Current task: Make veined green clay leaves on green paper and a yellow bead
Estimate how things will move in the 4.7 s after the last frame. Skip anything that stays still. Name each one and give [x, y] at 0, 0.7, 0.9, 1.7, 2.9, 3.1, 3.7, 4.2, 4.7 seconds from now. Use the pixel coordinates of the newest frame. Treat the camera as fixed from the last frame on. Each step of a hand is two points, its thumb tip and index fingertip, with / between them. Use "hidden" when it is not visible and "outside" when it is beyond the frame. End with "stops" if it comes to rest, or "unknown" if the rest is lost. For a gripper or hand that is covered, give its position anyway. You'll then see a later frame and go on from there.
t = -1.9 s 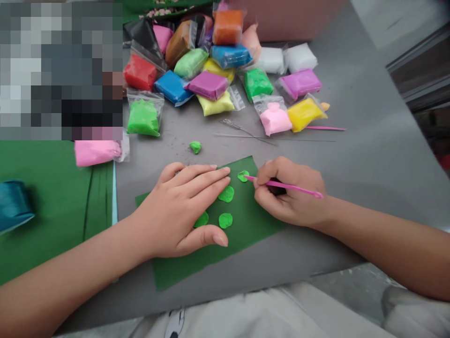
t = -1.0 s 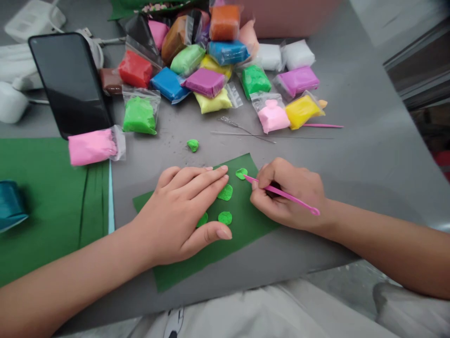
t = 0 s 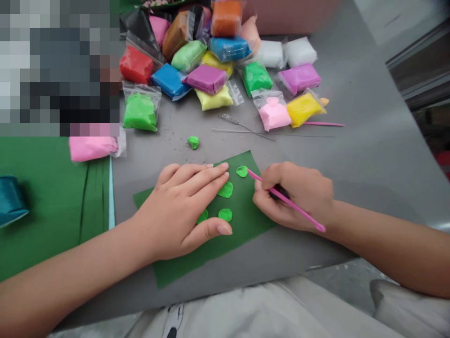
pink plastic sculpting tool: [285, 199] [291, 169] [291, 168] [301, 157] [297, 171] [302, 184] [294, 191] [289, 202] [287, 157]
green paper sheet with clay leaves: [210, 218] [210, 218] [210, 216] [204, 212] [201, 207] stops
left hand: [230, 235]/[231, 179] [229, 233]/[231, 179] [231, 233]/[230, 180] [215, 233]/[237, 181] [243, 251]/[226, 199] stops
right hand: [263, 183]/[269, 196] [258, 175]/[273, 178] [260, 174]/[272, 178] [268, 180]/[286, 170] [262, 180]/[276, 184] [265, 182]/[275, 187] [266, 186]/[273, 195] [264, 190]/[274, 200] [259, 175]/[275, 141]

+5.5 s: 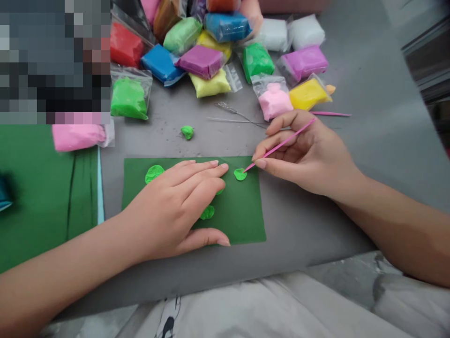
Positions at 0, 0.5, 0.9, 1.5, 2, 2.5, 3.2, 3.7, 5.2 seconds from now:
pink plastic sculpting tool: [280, 146] [315, 131] [352, 117] [302, 139] [292, 161] [286, 168] [292, 174] [288, 186] [291, 128]
green paper sheet with clay leaves: [193, 200] [195, 201] [210, 203] [290, 209] [298, 206] [291, 202] stops
left hand: [234, 245]/[221, 192] [202, 160]/[206, 151] [203, 164]/[197, 168] [239, 198]/[240, 206] [239, 212]/[236, 195] [239, 216]/[232, 194] [241, 219]/[233, 195] [241, 218]/[232, 193] [228, 202]/[230, 195]
right hand: [254, 169]/[273, 136] [266, 154]/[290, 141] [294, 133]/[314, 124] [255, 156]/[277, 145] [258, 170]/[270, 170] [253, 177]/[264, 181] [258, 173]/[269, 180] [258, 180]/[268, 192] [278, 137]/[284, 116]

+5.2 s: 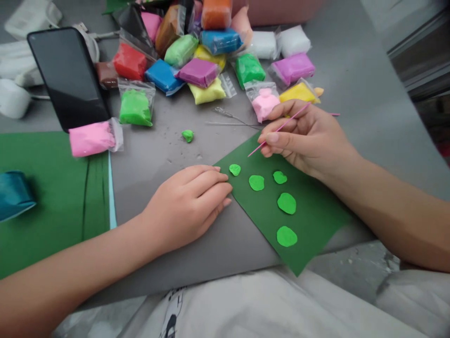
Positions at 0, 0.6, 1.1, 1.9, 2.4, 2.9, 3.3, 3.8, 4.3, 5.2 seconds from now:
pink plastic sculpting tool: [278, 130] [394, 73] [423, 62] [281, 182] [274, 202] [272, 202] [284, 206] [275, 213] [271, 199] [263, 174]
green paper sheet with clay leaves: [284, 196] [277, 197] [281, 199] [254, 158] stops
left hand: [226, 198]/[228, 192] [244, 147]/[264, 140] [244, 149]/[242, 146] [193, 156]/[192, 136] [229, 242]/[221, 215] stops
right hand: [265, 138]/[273, 120] [384, 73]/[375, 66] [422, 57]/[395, 57] [252, 190]/[265, 190] [250, 200]/[257, 215] [249, 198]/[253, 211] [256, 200]/[258, 212] [255, 200]/[261, 216] unknown

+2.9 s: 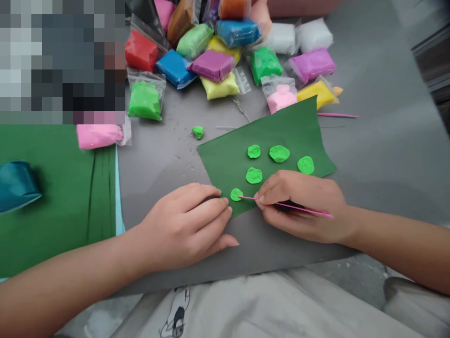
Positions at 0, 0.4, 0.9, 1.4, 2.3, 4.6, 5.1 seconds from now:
pink plastic sculpting tool: [286, 206] [301, 211] [288, 216] [284, 202] [278, 175] [297, 244] [293, 242]
left hand: [239, 245]/[229, 214] [240, 242]/[230, 213] [241, 242]/[231, 213] [240, 243]/[231, 213] [238, 244]/[229, 214] [243, 257]/[242, 227] [243, 258]/[241, 227]

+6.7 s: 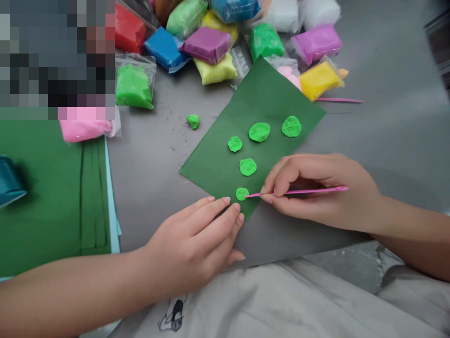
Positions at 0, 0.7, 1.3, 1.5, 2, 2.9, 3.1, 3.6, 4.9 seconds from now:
pink plastic sculpting tool: [297, 192] [304, 205] [304, 206] [303, 211] [301, 211] [310, 204] [305, 204] [381, 165] [367, 99]
green paper sheet with clay leaves: [252, 138] [252, 138] [252, 138] [252, 138] [252, 138] [252, 138] [252, 138] [252, 138] [285, 171]
left hand: [241, 254]/[240, 221] [246, 247]/[239, 205] [250, 242]/[240, 216] [249, 242]/[238, 219] [251, 248]/[238, 228] [247, 243]/[244, 229] [246, 243]/[243, 230] [231, 223]/[233, 211] [214, 142]/[215, 124]
right hand: [263, 196]/[280, 205] [272, 199]/[295, 218] [271, 199]/[297, 220] [273, 199]/[296, 222] [269, 200]/[292, 221] [273, 194]/[290, 213] [273, 195]/[286, 211] [314, 156]/[345, 170] [359, 81]/[361, 110]

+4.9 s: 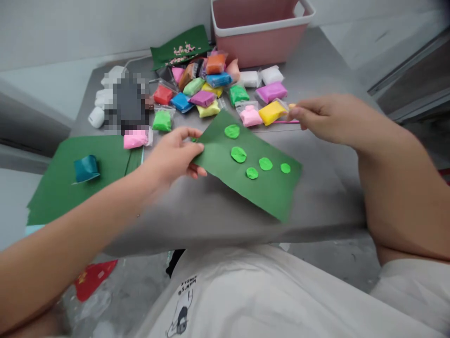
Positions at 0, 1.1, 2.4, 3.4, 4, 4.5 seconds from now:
pink plastic sculpting tool: [294, 121] [270, 145] [270, 145] [270, 145] hidden hidden
green paper sheet with clay leaves: [247, 164] [217, 171] stops
small green clay lump: hidden [196, 138] [211, 127] [194, 127] hidden hidden
left hand: [201, 146]/[204, 137] [193, 135]/[193, 138] [212, 124]/[206, 118] [204, 98]/[203, 124] [197, 106]/[203, 118] [198, 135]/[203, 119]
right hand: [289, 111]/[297, 128] [262, 120]/[266, 128] [204, 127]/[207, 131] [210, 100]/[219, 110] [208, 115]/[217, 118] [208, 109]/[216, 116]

